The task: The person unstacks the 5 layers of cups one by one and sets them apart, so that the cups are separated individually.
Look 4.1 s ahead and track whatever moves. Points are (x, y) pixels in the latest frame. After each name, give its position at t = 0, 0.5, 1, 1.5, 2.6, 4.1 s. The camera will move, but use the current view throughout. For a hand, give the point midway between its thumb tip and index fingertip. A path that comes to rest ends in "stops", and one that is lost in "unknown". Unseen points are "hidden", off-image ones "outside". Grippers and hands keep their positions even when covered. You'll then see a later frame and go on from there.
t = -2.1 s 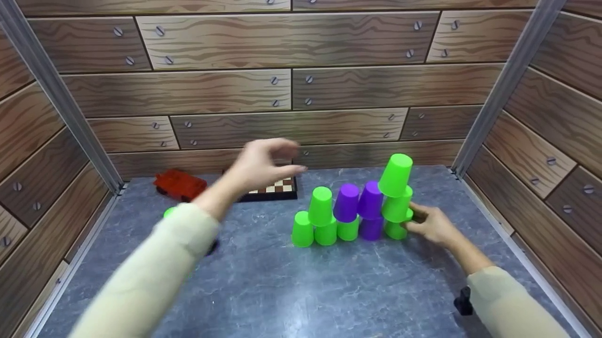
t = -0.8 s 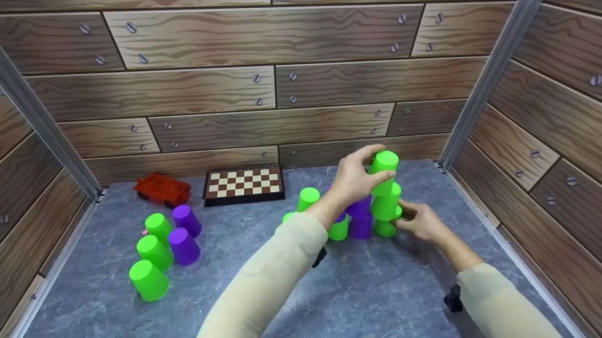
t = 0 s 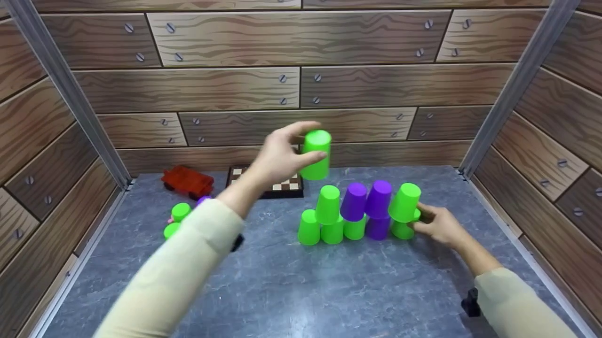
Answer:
green plastic cup: (316, 155) (259, 173) (223, 202) (206, 234) (201, 254) (203, 259)
left hand: (332, 146) (276, 165) (240, 196) (220, 228) (217, 252) (217, 254)

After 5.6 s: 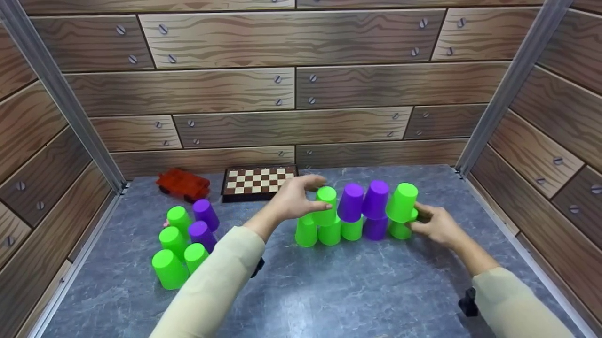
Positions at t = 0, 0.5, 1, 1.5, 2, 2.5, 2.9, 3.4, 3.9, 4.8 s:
green plastic cup: (325, 206) (324, 205) (278, 190) (237, 195) (227, 203) (226, 206) (227, 208) stops
left hand: (337, 197) (337, 198) (293, 184) (251, 190) (241, 197) (241, 202) (241, 204) (242, 206) (242, 206) (280, 169)

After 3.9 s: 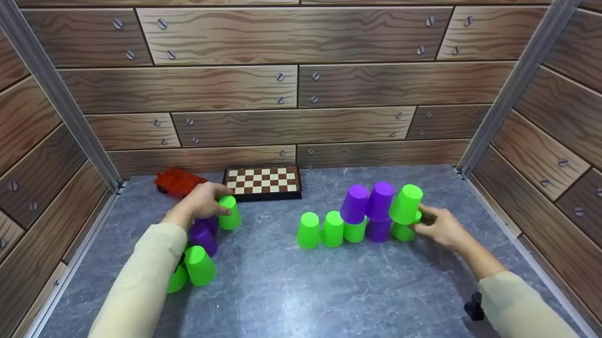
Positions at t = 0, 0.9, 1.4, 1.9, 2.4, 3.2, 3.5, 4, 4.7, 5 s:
purple plastic cup: (355, 204) (355, 204) (355, 204) (355, 204) (327, 185) (255, 192) (242, 204) (233, 220) (229, 233) (229, 234)
left hand: (243, 207) (283, 170) (365, 187) (370, 196) (343, 177) (268, 184) (258, 197) (247, 214) (245, 226) (246, 227)

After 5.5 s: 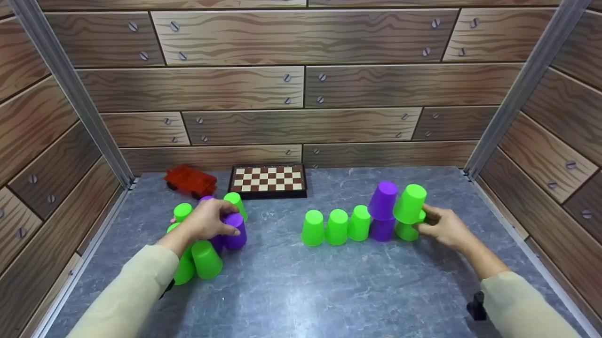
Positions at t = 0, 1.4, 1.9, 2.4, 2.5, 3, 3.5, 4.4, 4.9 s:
purple plastic cup: (383, 200) (383, 200) (383, 200) (384, 200) (384, 201) (356, 191) (298, 186) (252, 222) (238, 242)
left hand: (250, 225) (310, 186) (383, 189) (397, 192) (397, 193) (370, 181) (313, 176) (268, 213) (254, 235)

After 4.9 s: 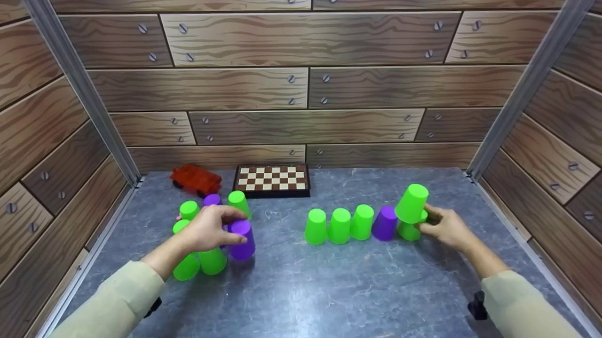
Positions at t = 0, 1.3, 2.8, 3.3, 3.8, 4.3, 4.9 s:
purple plastic cup: (242, 239) (237, 252) stops
green plastic cup: (412, 203) (412, 203) (412, 203) (412, 203) (413, 204) (395, 193) (315, 173)
left hand: (258, 232) (254, 245) (335, 198) (409, 191) (426, 195) (409, 185) (329, 164)

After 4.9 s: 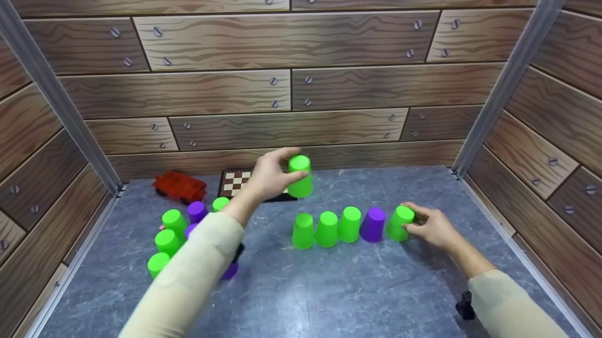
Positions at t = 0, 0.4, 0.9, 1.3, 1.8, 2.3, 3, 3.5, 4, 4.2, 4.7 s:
green plastic cup: (300, 177) (262, 188) (251, 199) (249, 199) (248, 201) (248, 207) (247, 211) (246, 213) (246, 213) (246, 213) hidden
green plastic cup: (303, 231) (303, 231) (303, 231) (303, 231) (303, 231) (303, 231) (303, 231) (303, 231) (303, 231) (301, 231) (271, 222)
left hand: (313, 167) (277, 182) (266, 193) (265, 194) (263, 197) (263, 201) (264, 206) (272, 200) (318, 219) (319, 223) (288, 214)

